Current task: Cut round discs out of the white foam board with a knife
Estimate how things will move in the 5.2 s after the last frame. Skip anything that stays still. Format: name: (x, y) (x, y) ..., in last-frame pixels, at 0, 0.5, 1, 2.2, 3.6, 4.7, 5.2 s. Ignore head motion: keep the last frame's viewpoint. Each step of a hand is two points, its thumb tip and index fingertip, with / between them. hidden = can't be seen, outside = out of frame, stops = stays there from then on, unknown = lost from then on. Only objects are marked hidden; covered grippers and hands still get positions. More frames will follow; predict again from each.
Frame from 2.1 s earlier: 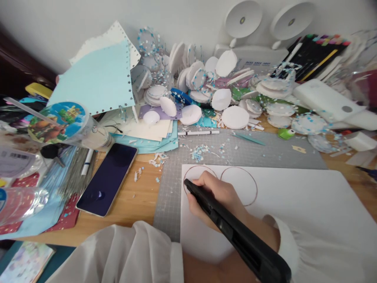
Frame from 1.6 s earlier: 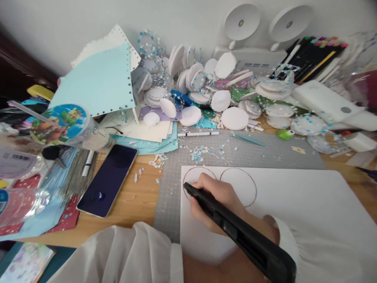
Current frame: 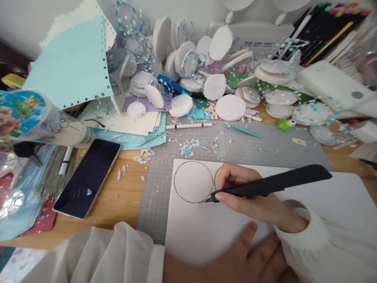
black utility knife: (266, 186) (268, 188) (275, 202) (267, 183) (263, 181) (271, 180) (272, 184)
right hand: (215, 195)/(227, 194) (217, 197)/(227, 194) (223, 211)/(229, 202) (221, 200)/(228, 191) (215, 200)/(228, 187) (217, 194)/(233, 188) (215, 195)/(231, 189)

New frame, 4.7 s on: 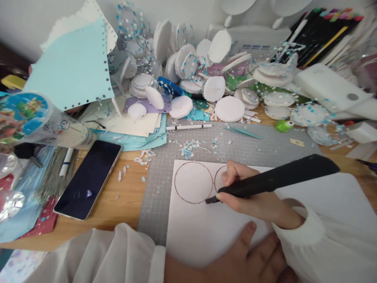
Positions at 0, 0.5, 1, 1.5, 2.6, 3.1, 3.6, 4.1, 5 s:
black utility knife: (270, 180) (272, 185) (251, 168) (261, 176) (263, 168) (263, 171) (253, 157) (257, 154) (254, 154)
right hand: (218, 194)/(233, 189) (215, 196)/(231, 189) (212, 195)/(228, 178) (215, 195)/(225, 190) (219, 185)/(233, 184) (216, 193)/(226, 186) (217, 180)/(225, 175) (225, 177)/(231, 172) (222, 178)/(229, 173)

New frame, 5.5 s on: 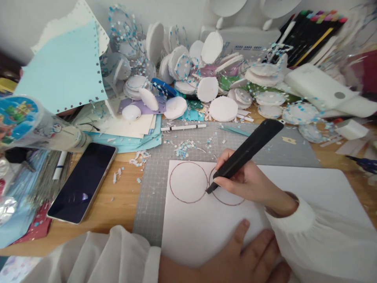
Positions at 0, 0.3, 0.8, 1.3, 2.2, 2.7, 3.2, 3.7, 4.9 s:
black utility knife: (244, 153) (242, 153) (245, 150) (258, 152) (302, 160) (300, 183) (323, 217) (283, 211) (279, 213)
white foam board with two drawn circles: (256, 230) (256, 230) (256, 230) (256, 230) (256, 230) (259, 234) (270, 232) stops
left hand: outside/(289, 268) outside/(290, 266) outside/(291, 268) outside/(291, 269) (187, 185)/(186, 161) (198, 191)/(187, 176) (204, 193)/(185, 188) (202, 189)/(186, 191) (202, 188)/(184, 191)
right hand: (214, 180)/(221, 172) (212, 183)/(217, 174) (215, 172)/(223, 169) (218, 167)/(232, 166) (271, 144)/(249, 142) (247, 157)/(244, 146) (236, 173)/(234, 171) (216, 174)/(216, 173) (215, 176)/(215, 175)

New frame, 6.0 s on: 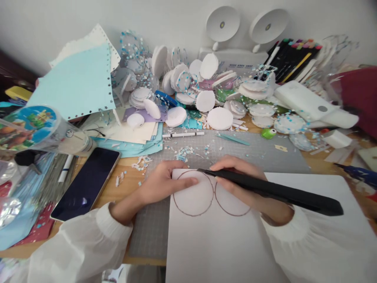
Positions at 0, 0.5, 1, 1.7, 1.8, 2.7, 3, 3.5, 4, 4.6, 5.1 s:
black utility knife: (266, 189) (267, 188) (268, 188) (273, 192) (274, 192) (279, 208) (282, 209) (304, 209) (302, 210) (300, 211) (294, 207)
white foam board with two drawn circles: (259, 234) (259, 235) (259, 235) (260, 236) (261, 236) (261, 237) (262, 237) (266, 237) (272, 236) (268, 236) (266, 236)
left hand: (198, 180)/(188, 182) (199, 180)/(188, 182) (199, 180)/(188, 182) (199, 180)/(188, 183) (199, 179)/(189, 182) (199, 181)/(188, 183) (198, 181)/(187, 183) (198, 183)/(195, 183) (202, 190)/(206, 183) (197, 181)/(188, 189) (197, 181)/(189, 187)
right hand: (219, 178)/(213, 173) (219, 177)/(211, 174) (220, 177)/(210, 173) (221, 179)/(213, 178) (221, 179)/(213, 178) (222, 184)/(216, 181) (224, 184)/(217, 181) (248, 187)/(248, 180) unknown

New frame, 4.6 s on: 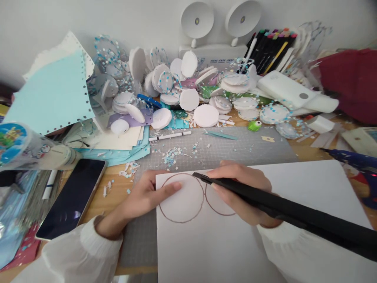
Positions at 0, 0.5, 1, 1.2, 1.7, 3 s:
black utility knife: (276, 206) (272, 201) (268, 196) (266, 194) (267, 196) (277, 206)
right hand: (216, 185)/(209, 181) (213, 183)/(206, 179) (212, 183)/(202, 182) (212, 182)/(203, 180) (212, 183)/(204, 181) (213, 186)/(206, 188)

